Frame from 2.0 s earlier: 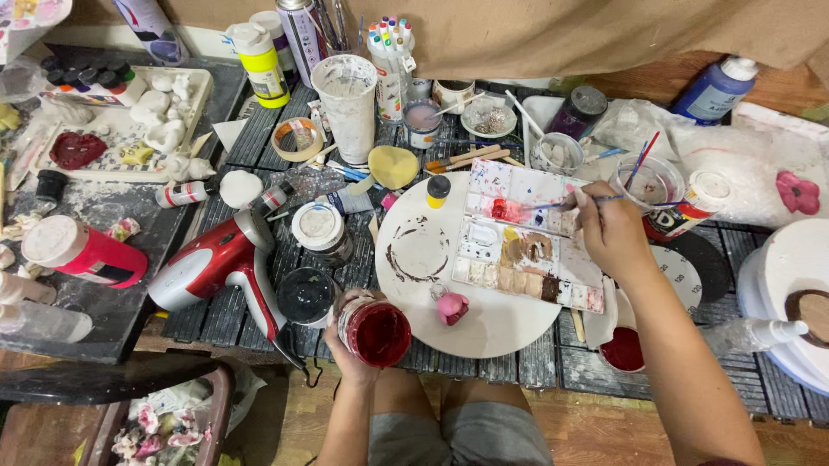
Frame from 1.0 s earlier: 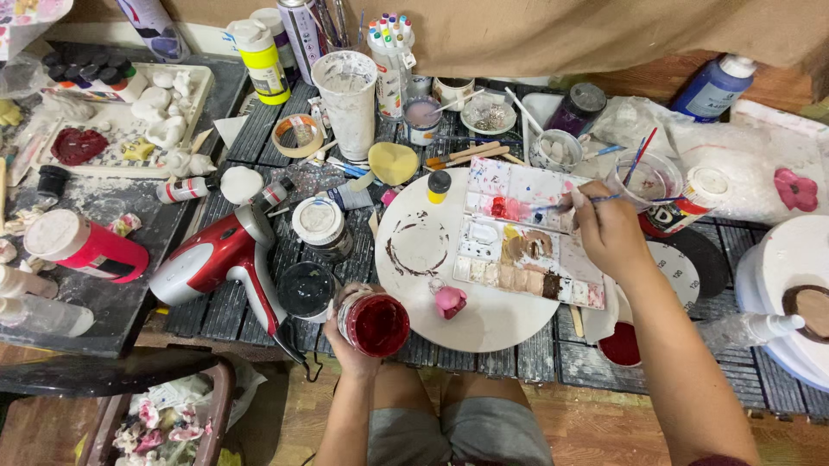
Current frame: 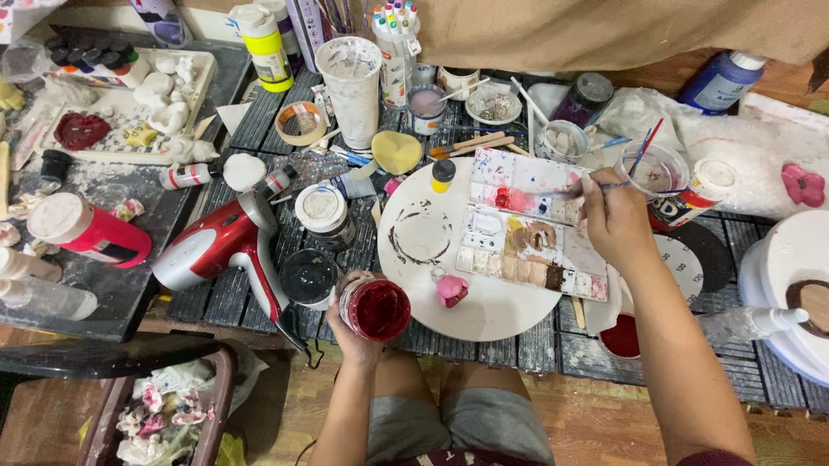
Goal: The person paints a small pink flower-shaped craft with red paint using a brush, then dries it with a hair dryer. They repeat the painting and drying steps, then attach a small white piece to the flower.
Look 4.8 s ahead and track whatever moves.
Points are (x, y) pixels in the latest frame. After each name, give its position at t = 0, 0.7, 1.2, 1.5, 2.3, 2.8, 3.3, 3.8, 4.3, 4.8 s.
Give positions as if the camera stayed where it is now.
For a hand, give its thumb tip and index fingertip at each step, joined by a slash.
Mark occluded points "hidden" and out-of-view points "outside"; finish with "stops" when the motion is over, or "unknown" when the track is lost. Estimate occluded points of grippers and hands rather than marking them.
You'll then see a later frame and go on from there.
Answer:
blue-handled paintbrush: (583, 189) (581, 195) (578, 198) (579, 197) (575, 194) (570, 198) (573, 198) (586, 179) (565, 228) (578, 230)
right hand: (586, 183)/(583, 194) (581, 185)/(576, 191) (577, 186)/(572, 196) (580, 187)/(575, 192) (575, 189)/(571, 194) (571, 195)/(564, 198) (573, 195)/(570, 199) (589, 165)/(588, 178) (562, 238)/(562, 230) (591, 226)/(587, 225)

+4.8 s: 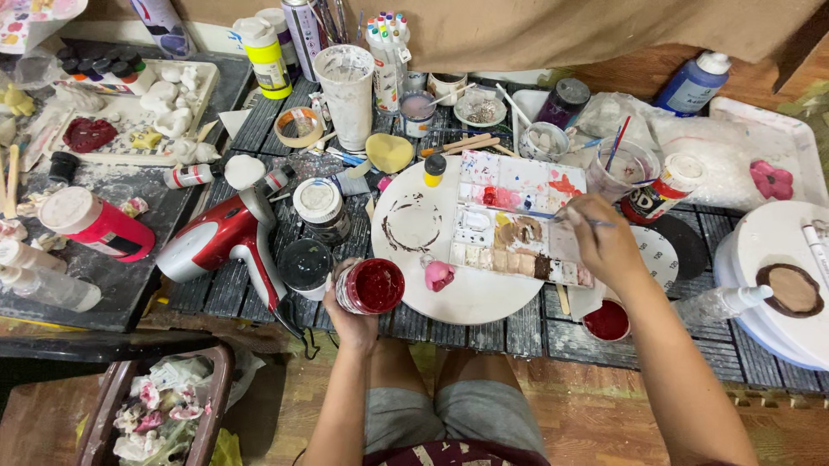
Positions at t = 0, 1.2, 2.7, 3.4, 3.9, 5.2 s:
dark red paint jar: (369, 285) (371, 286) (370, 284) (365, 286) (379, 298) (476, 303)
white jar lid with red inside: (605, 320) (605, 320) (605, 320) (605, 320) (605, 320) (534, 298)
blue-handled paintbrush: (560, 217) (578, 185) (584, 204) (660, 162) (639, 166) hidden
left hand: (328, 283)/(350, 263) (329, 284)/(352, 262) (329, 283)/(352, 262) (328, 284)/(348, 263) (336, 297)/(358, 273) (415, 296)/(418, 275)
right hand: (572, 214)/(568, 213) (586, 174)/(579, 194) (616, 190)/(600, 208) (684, 146)/(694, 153) (667, 279)/(691, 253) (541, 306)/(519, 263)

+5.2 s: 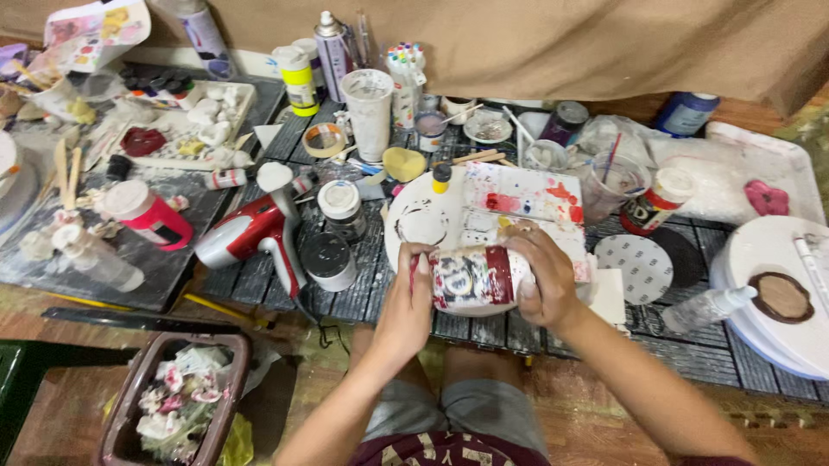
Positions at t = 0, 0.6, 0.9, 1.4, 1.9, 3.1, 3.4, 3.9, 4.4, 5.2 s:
dark red paint jar: (471, 278) (391, 237) (355, 233) (365, 293) (367, 271) (408, 297) (392, 268) (412, 302) (375, 270) (348, 260)
white jar lid with red inside: (523, 276) (431, 219) (396, 214) (401, 295) (376, 241) (451, 301) (448, 257) (443, 305) (429, 240) (344, 250)
black-lidded paint jar: (329, 260) (329, 260) (329, 260) (329, 260) (329, 260) (329, 260) (329, 260) (329, 260) (329, 260) (309, 250)
left hand: (418, 273)/(422, 257) (332, 255)/(345, 229) (285, 251)/(297, 224) (321, 263)/(359, 281) (381, 311)/(346, 248) (364, 274)/(388, 312) (354, 275)/(342, 249) (375, 260)/(412, 300) (363, 311)/(309, 267) (332, 283)/(282, 248)
right hand: (526, 275)/(509, 241) (436, 207)/(412, 186) (384, 195)/(374, 181) (388, 324)/(366, 256) (365, 266)/(357, 218) (443, 339)/(422, 285) (429, 285)/(424, 225) (427, 322)/(418, 275) (408, 210)/(404, 217) (346, 283)/(331, 231)

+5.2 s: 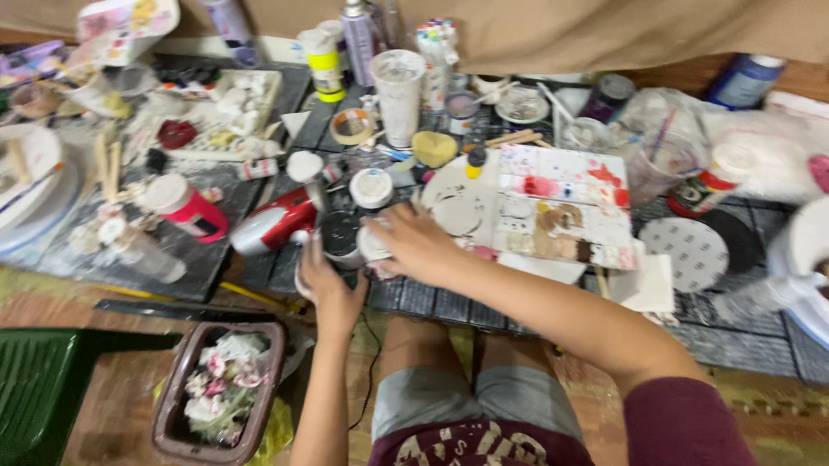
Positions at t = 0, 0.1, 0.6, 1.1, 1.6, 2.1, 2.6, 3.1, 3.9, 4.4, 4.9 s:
blue-handled paintbrush: hidden hidden (699, 146) (721, 118) (721, 112) (718, 123) (719, 137) (692, 145) (808, 150) (660, 339) (643, 332)
left hand: (364, 272)/(315, 238) (367, 274)/(319, 241) (533, 241)/(540, 202) (630, 171)/(631, 147) (630, 169)/(626, 142) (631, 190)/(627, 166) (633, 315)/(628, 295) (626, 346)/(619, 303) (630, 331)/(627, 286) (634, 319)/(618, 273) (628, 328)/(627, 277)
right hand: (378, 272)/(363, 220) (385, 274)/(370, 217) (688, 180)/(708, 143) (764, 96)/(773, 98) (753, 83)/(769, 91) (752, 90)/(764, 88) (759, 113)/(766, 114) (680, 147)/(686, 143) outside (677, 369)/(678, 370) (663, 375)/(657, 362)

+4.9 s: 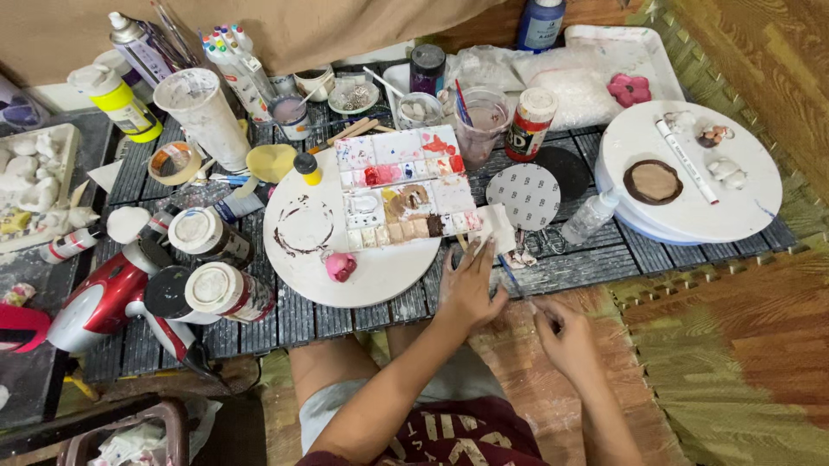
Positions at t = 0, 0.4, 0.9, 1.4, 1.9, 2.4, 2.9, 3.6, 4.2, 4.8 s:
blue-handled paintbrush: (516, 285) (558, 287) (511, 277) (513, 280) (512, 287) (579, 266) (451, 290) (444, 187) (411, 171) (444, 162)
left hand: (501, 286)/(488, 240) (489, 284)/(486, 241) (480, 275)/(466, 236) (485, 273)/(462, 232) (496, 278)/(481, 234) (502, 295)/(487, 244) (435, 281)/(449, 276) (346, 289)/(298, 250) (344, 281)/(310, 251) (340, 281)/(309, 253)
right hand: (539, 318)/(533, 307) (587, 324)/(581, 312) (528, 314)/(525, 299) (531, 312)/(526, 299) (526, 318)/(521, 301) (621, 317)/(607, 307) (496, 311)/(485, 295) (451, 186)/(454, 184) (404, 173)/(402, 167) (448, 150)/(450, 156)

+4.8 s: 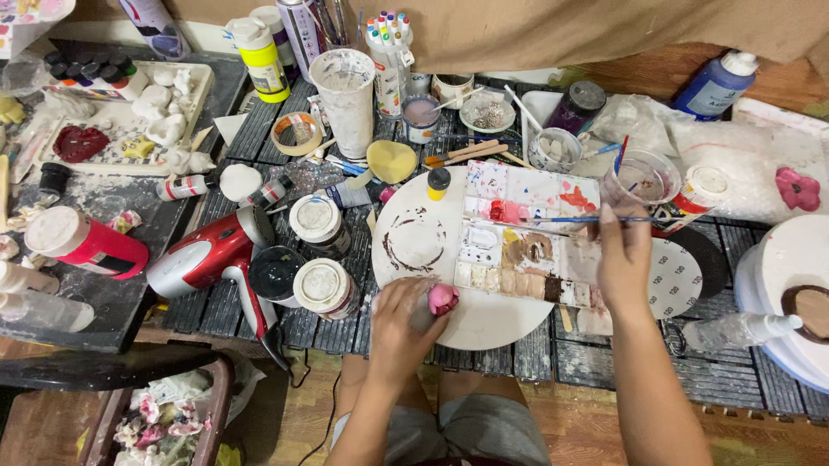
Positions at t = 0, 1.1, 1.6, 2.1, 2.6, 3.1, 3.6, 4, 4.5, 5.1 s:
blue-handled paintbrush: (593, 220) (615, 352) (618, 368) (626, 376) (637, 377) (632, 382) (644, 395) (652, 392) (654, 387) (659, 389)
small pink flower craft: (442, 299) (484, 325) (490, 328) (489, 329) (491, 332) (492, 335) (498, 344) stops
left hand: (447, 314)/(429, 279) (493, 365)/(472, 311) (498, 368)/(479, 313) (498, 368)/(477, 315) (495, 375)/(483, 315) (496, 379)/(483, 318) (505, 388)/(493, 327) (505, 387)/(493, 328) (504, 389)/(493, 330) (503, 388)/(488, 343)
right hand: (604, 210)/(603, 215) (632, 343)/(636, 356) (635, 355)/(643, 359) (636, 362)/(647, 364) (638, 364)/(649, 366) (640, 374)/(651, 371) (630, 378)/(653, 380) (645, 376)/(668, 373) (644, 375)/(659, 372) (658, 380)/(670, 379)

